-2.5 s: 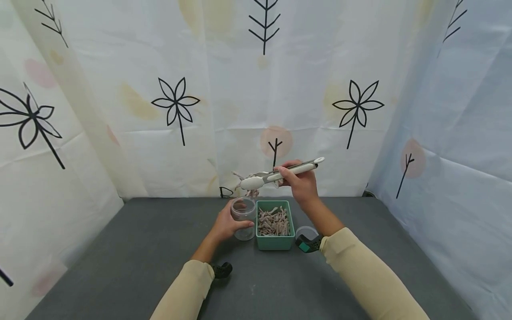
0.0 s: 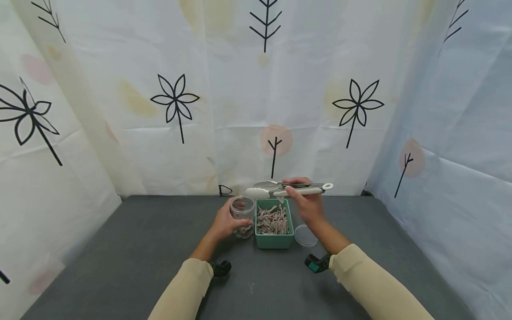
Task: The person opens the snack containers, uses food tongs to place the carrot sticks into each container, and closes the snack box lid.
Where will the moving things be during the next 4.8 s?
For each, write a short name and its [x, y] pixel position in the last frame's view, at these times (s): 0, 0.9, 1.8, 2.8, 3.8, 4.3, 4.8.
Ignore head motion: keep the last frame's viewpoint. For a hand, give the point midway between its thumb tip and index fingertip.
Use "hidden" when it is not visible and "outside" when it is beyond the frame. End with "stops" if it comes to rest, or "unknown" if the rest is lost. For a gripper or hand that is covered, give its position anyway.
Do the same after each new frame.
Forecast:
white and steel food tongs: [288, 190] [302, 198] [292, 211] [294, 207] [299, 207] [305, 199] [309, 189]
bunch of pale snack sticks: hidden hidden hidden [267, 213] [269, 212] [270, 204] [272, 192]
right hand: [286, 186] [300, 193] [290, 204] [291, 203] [296, 203] [302, 195] [305, 184]

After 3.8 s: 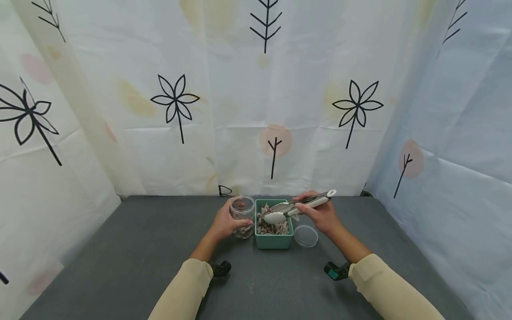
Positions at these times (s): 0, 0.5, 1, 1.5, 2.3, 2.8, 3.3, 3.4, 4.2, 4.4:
white and steel food tongs: [299, 207] [305, 199] [309, 189] [300, 178] [274, 188] [275, 190] [283, 187] [282, 187] [298, 187] [301, 191]
bunch of pale snack sticks: [269, 212] [270, 204] [272, 192] [259, 184] [242, 196] [242, 203] hidden hidden hidden hidden
right hand: [296, 203] [302, 195] [305, 185] [296, 174] [270, 183] [270, 185] [280, 182] [279, 182] [294, 182] [298, 186]

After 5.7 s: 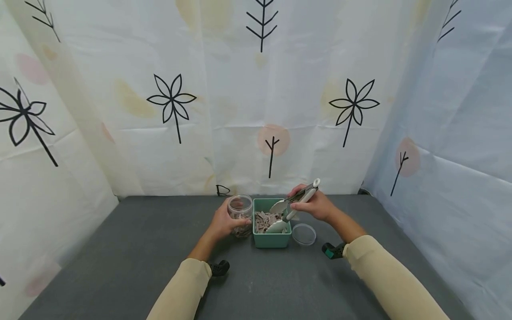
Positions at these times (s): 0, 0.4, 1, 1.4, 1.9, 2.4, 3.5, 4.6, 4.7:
white and steel food tongs: [294, 206] [294, 207] [297, 202] [301, 194] [299, 179] [280, 180] [277, 183] [289, 180] [292, 182]
bunch of pale snack sticks: hidden hidden [268, 213] [269, 204] [262, 188] [245, 189] [239, 209] hidden hidden
right hand: [290, 202] [290, 202] [294, 197] [298, 189] [294, 174] [277, 174] [273, 178] [287, 175] [290, 177]

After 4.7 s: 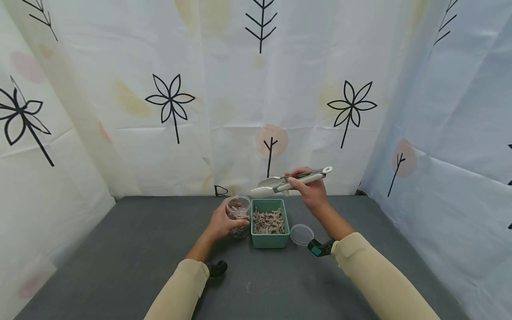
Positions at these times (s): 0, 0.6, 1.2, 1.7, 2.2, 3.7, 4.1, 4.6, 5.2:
white and steel food tongs: [291, 182] [292, 203] [287, 209] [287, 208] [289, 207] [294, 182] [278, 183] [271, 188] [286, 183]
bunch of pale snack sticks: hidden hidden hidden hidden [263, 217] [258, 190] [243, 195] [238, 203] hidden
right hand: [289, 177] [291, 198] [284, 203] [283, 204] [286, 204] [290, 177] [274, 179] [269, 182] [284, 178]

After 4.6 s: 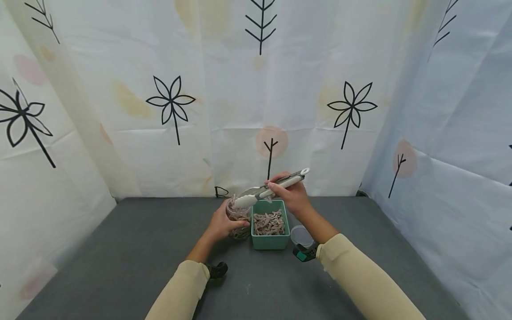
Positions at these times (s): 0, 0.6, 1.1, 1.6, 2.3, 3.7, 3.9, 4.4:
white and steel food tongs: [271, 188] [286, 184] [296, 194] [292, 204] [291, 210] [287, 211] [286, 208] [289, 204]
right hand: [269, 183] [284, 179] [294, 188] [290, 195] [285, 205] [283, 207] [282, 206] [285, 202]

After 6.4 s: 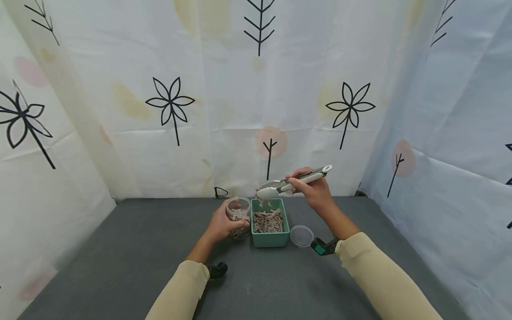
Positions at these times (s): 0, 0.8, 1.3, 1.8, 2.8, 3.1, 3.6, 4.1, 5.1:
white and steel food tongs: [294, 182] [271, 181] [271, 188] [281, 183] [289, 204] [284, 210] [285, 206] [285, 206] [292, 200]
bunch of pale snack sticks: [263, 192] [238, 191] [238, 204] hidden hidden hidden hidden hidden hidden
right hand: [290, 179] [267, 177] [266, 184] [277, 179] [288, 198] [283, 203] [282, 201] [282, 202] [289, 196]

